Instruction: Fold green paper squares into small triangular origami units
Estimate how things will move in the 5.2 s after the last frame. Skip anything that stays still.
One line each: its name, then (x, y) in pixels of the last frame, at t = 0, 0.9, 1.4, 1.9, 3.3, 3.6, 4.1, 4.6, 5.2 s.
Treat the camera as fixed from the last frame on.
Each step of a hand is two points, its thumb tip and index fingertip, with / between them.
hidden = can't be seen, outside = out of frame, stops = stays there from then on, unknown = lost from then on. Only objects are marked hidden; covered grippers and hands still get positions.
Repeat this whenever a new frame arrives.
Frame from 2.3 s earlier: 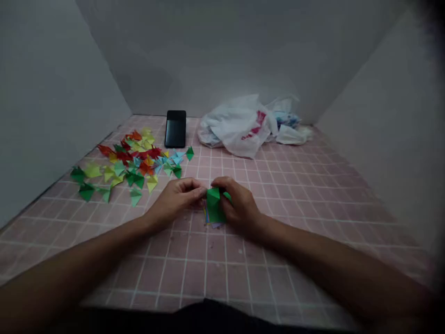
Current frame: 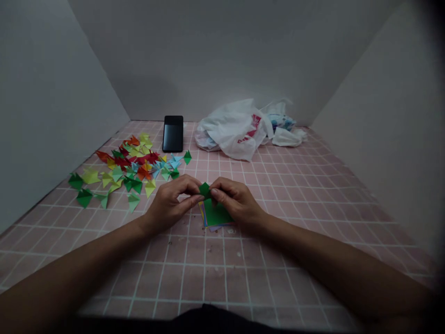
folded green origami paper: (205, 189) (207, 192) (206, 193) (207, 193) (208, 192) (206, 197) (205, 201) (205, 203) (204, 204)
right hand: (210, 191)/(210, 200) (210, 189)/(212, 199) (210, 191)/(210, 200) (209, 192)/(212, 201) (211, 193)/(212, 199) (210, 195)/(213, 199) (207, 197)/(211, 197) (207, 201)/(210, 199) (207, 203)/(210, 201)

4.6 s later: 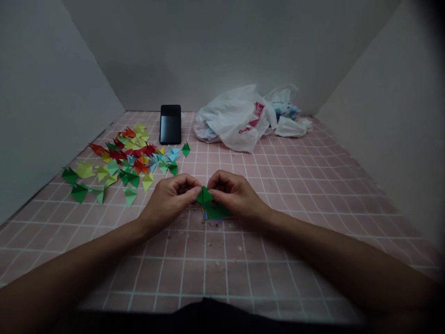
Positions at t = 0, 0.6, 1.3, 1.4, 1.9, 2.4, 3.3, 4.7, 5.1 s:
folded green origami paper: (204, 197) (204, 199) (202, 197) (202, 200) (201, 201) (202, 201) (203, 201) (204, 187) (204, 187)
right hand: (206, 195)/(210, 193) (206, 197)/(210, 195) (206, 194)/(211, 198) (207, 195)/(211, 199) (206, 201)/(211, 202) (205, 200)/(211, 203) (205, 201)/(212, 202) (208, 188)/(213, 193) (209, 187)/(212, 191)

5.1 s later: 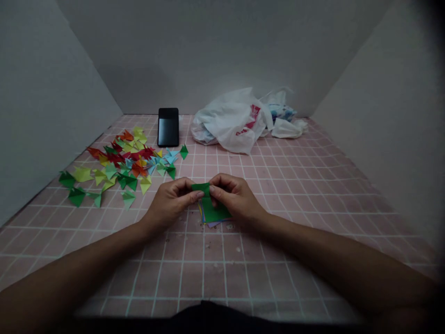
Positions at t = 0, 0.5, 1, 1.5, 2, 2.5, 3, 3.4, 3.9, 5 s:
left hand: (204, 194)/(199, 196) (201, 191)/(197, 196) (196, 191)/(197, 192) (198, 189)/(198, 189) (194, 180)/(197, 188) (197, 186)/(195, 192) (199, 188)/(197, 190) (199, 187)/(197, 193) (207, 191)/(201, 202) (198, 188)/(195, 192)
right hand: (206, 189)/(209, 193) (206, 189)/(208, 190) (211, 199)/(207, 206) (209, 188)/(213, 195) (208, 183)/(215, 189) (208, 182)/(214, 190) (208, 191)/(212, 199) (207, 192)/(212, 199) (207, 184)/(217, 192) (200, 192)/(205, 190)

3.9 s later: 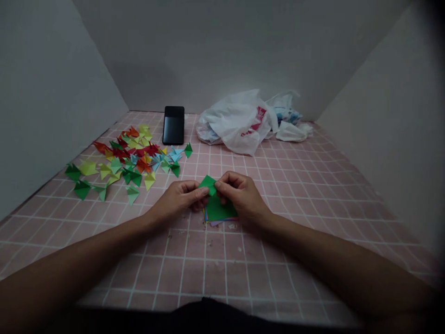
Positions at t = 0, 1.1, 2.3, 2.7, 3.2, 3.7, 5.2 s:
folded green origami paper: (208, 185) (204, 187) (205, 192) (204, 193) (205, 192) (210, 194) (210, 200)
left hand: (211, 189)/(205, 200) (203, 186)/(200, 190) (204, 189)/(198, 192) (204, 189)/(207, 180) (202, 187)/(199, 190) (205, 190)/(199, 198) (209, 194)/(198, 203)
right hand: (212, 183)/(221, 191) (205, 190)/(209, 189) (210, 191)/(213, 197) (210, 192)/(213, 198) (207, 192)/(212, 195) (208, 192)/(214, 197) (208, 191)/(214, 199)

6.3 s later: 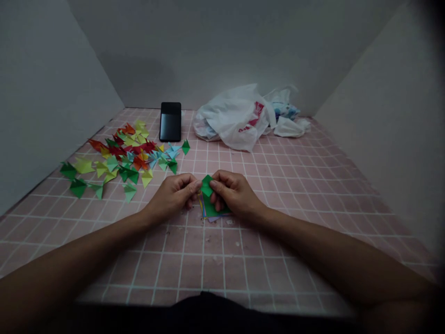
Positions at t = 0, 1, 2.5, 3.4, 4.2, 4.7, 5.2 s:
folded green origami paper: (207, 186) (200, 179) (208, 188) (209, 185) (213, 185) (195, 249) (193, 286)
left hand: (204, 183)/(195, 194) (200, 182)/(191, 193) (204, 192)/(201, 184) (205, 191)/(208, 183) (212, 190)/(215, 183) (197, 271)/(202, 245) (193, 308)/(199, 283)
right hand: (207, 182)/(212, 191) (200, 176)/(209, 186) (212, 188)/(218, 184) (214, 182)/(214, 181) (218, 182)/(219, 183) (203, 258)/(208, 247) (199, 286)/(200, 286)

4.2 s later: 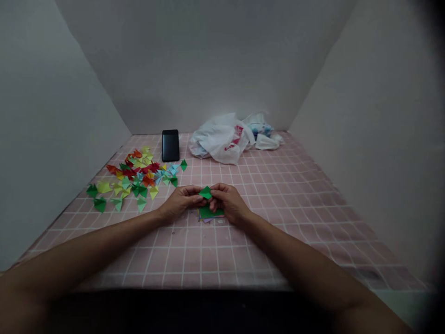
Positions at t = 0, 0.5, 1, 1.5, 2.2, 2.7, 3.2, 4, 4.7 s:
folded green origami paper: (206, 193) (194, 234) (194, 260) (190, 245) (195, 227) (190, 231) (192, 230) (194, 289) outside
left hand: (206, 197)/(208, 192) (196, 246)/(199, 233) (195, 271)/(198, 259) (191, 257)/(194, 244) (196, 240)/(198, 231) (193, 240)/(194, 235) (194, 241)/(196, 232) (200, 321)/(202, 296) outside
right hand: (209, 191)/(211, 191) (199, 237)/(202, 233) (199, 260)/(199, 261) (194, 238)/(197, 242) (199, 224)/(202, 224) (196, 230)/(198, 226) (197, 228)/(200, 226) (202, 281)/(206, 282) outside/(208, 326)

